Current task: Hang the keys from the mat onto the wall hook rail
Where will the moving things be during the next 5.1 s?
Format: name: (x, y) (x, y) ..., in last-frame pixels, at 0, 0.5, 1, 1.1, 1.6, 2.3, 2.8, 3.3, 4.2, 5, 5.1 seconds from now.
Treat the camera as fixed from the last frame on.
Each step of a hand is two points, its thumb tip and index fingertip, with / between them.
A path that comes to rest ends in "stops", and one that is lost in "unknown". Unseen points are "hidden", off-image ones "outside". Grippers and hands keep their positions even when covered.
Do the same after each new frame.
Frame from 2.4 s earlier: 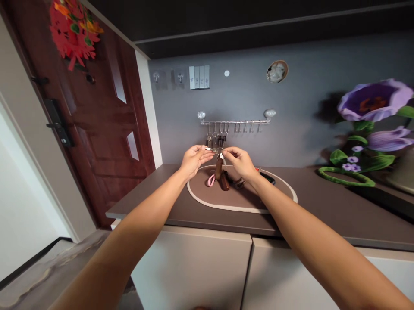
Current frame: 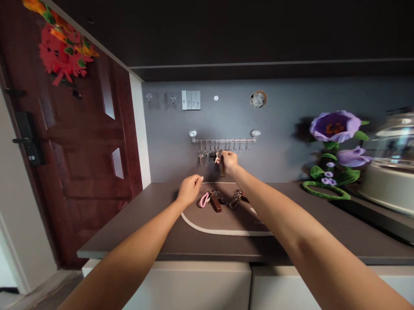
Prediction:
keys with pink loop: (204, 200) (204, 200) (204, 200) (204, 200) (204, 200) (206, 197) (203, 189) (204, 185) (207, 189) (221, 173) (223, 172)
left hand: (202, 178)/(202, 186) (202, 180)/(203, 186) (202, 183)/(205, 182) (202, 183)/(205, 182) (204, 189)/(205, 190) (200, 181)/(201, 183) (193, 172)/(194, 175) (194, 170)/(195, 172) (201, 171)/(202, 172) (214, 160)/(214, 161) (213, 161)/(213, 162)
right hand: (222, 151)/(222, 152) (222, 153)/(222, 154) (227, 160)/(226, 156) (226, 161)/(225, 158) (218, 175)/(215, 173) (218, 180)/(213, 177) (217, 179)/(212, 177) (204, 184)/(203, 176) (206, 179)/(204, 178) (220, 164)/(219, 166) (223, 162)/(222, 164)

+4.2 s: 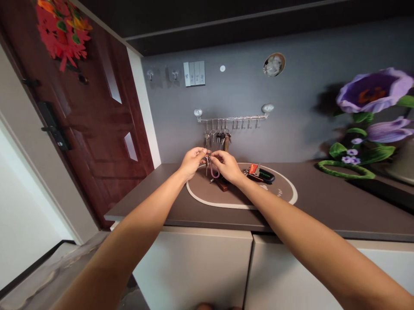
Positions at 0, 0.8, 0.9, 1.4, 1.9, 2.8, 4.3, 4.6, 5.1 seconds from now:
keys with pink loop: (212, 167) (226, 152) (228, 150) (236, 142) (233, 139) (236, 143) stops
keys with reddish-brown leather fob: (221, 183) (221, 183) (221, 183) (221, 183) (221, 183) (221, 183) (221, 182) (220, 180) (217, 167)
left hand: (207, 150)/(208, 152) (220, 139)/(220, 140) (219, 140)/(220, 141) (217, 155)/(217, 159) (217, 155)/(215, 161) (215, 155)/(214, 161) (222, 172)/(215, 175) (221, 166)/(216, 169) (218, 154)/(217, 158)
right hand: (212, 158)/(210, 158) (226, 142)/(226, 144) (229, 140)/(229, 142) (237, 133)/(237, 134) (236, 129)/(237, 130) (236, 136)/(235, 135) (227, 165)/(223, 161) (227, 163)/(222, 161) (228, 161)/(222, 157)

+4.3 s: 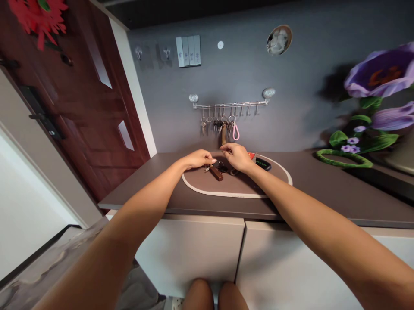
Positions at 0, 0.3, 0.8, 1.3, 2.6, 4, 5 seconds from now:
keys with reddish-brown leather fob: (216, 171) (215, 168) (212, 156) (208, 150) (220, 153) (241, 125) (239, 129)
left hand: (217, 161)/(211, 164) (217, 155)/(212, 158) (214, 142)/(213, 147) (209, 133)/(210, 137) (221, 146)/(219, 148) (219, 150)/(223, 150) (218, 149)/(222, 149)
right hand: (224, 154)/(220, 150) (224, 152)/(218, 150) (224, 149)/(218, 146) (221, 143)/(219, 144) (226, 136)/(225, 140) (246, 110)/(244, 113) (243, 119)/(241, 121)

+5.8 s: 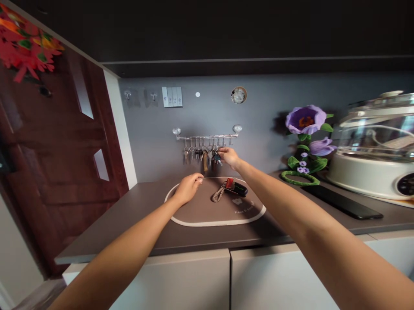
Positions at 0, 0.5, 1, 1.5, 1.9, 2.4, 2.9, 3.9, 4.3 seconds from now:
black-headed key with silver tag: hidden hidden hidden hidden hidden (248, 194) (249, 194) (238, 183) (231, 176)
left hand: (200, 180)/(204, 179) (204, 182)/(207, 180) (210, 181)/(212, 179) (213, 180)/(214, 178) (209, 186)/(211, 184) stops
right hand: (218, 153)/(217, 150) (220, 157)/(218, 153) (222, 160)/(220, 156) (244, 185)/(247, 178) (242, 200)/(242, 191) (245, 199)/(242, 198) (247, 194)/(246, 194) (236, 171)/(237, 172) (231, 163)/(232, 164)

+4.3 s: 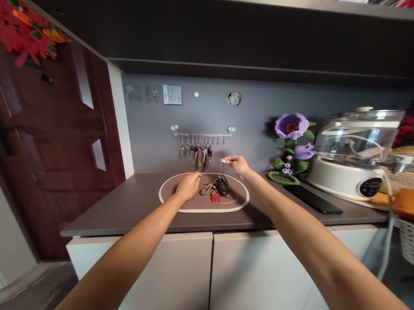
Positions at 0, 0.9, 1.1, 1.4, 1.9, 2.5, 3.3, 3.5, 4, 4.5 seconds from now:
black-headed key with silver tag: (221, 171) (219, 160) (221, 155) (222, 162) (220, 163) (212, 164) (198, 164) (198, 165) (203, 167) (207, 164)
black car key with braided loop: (220, 185) (218, 177) (221, 173) (220, 179) (219, 185) stops
left hand: (199, 179)/(202, 177) (199, 177)/(203, 176) (199, 177)/(203, 175) (199, 176)/(202, 175) (208, 166)/(209, 163) (213, 159)/(213, 160) (195, 153)/(197, 153) (197, 153)/(198, 153) (203, 156)/(203, 157) (205, 157)/(205, 156)
right hand: (223, 160)/(224, 161) (222, 146)/(223, 148) (223, 141)/(223, 143) (223, 150)/(223, 152) (222, 145)/(222, 144) (217, 148)/(217, 146) (208, 165)/(207, 164) (203, 170)/(203, 169) (206, 159)/(205, 160) (209, 158)/(209, 159)

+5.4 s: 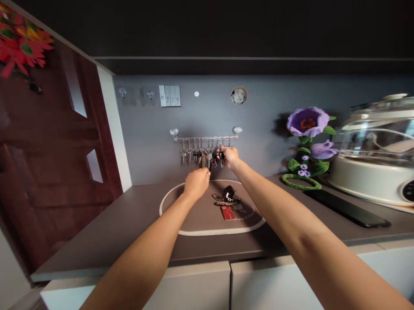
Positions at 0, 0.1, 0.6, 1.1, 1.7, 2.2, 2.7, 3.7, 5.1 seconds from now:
black car key with braided loop: (227, 195) (227, 195) (227, 195) (227, 195) (227, 195) (228, 197) (224, 191) (227, 179) (218, 186)
left hand: (209, 173)/(209, 176) (209, 174)/(209, 177) (208, 176)/(207, 178) (213, 180)/(214, 181) (216, 184)/(217, 185) (216, 184)/(218, 187) (216, 182)/(218, 182) (219, 175)/(219, 175) (217, 166)/(218, 167)
right hand: (219, 149)/(220, 148) (219, 148)/(220, 148) (221, 153)/(222, 153) (229, 159)/(228, 157) (232, 190)/(225, 187) (233, 194)/(223, 192) (231, 185)/(224, 183) (231, 172)/(226, 169) (223, 174)/(219, 171)

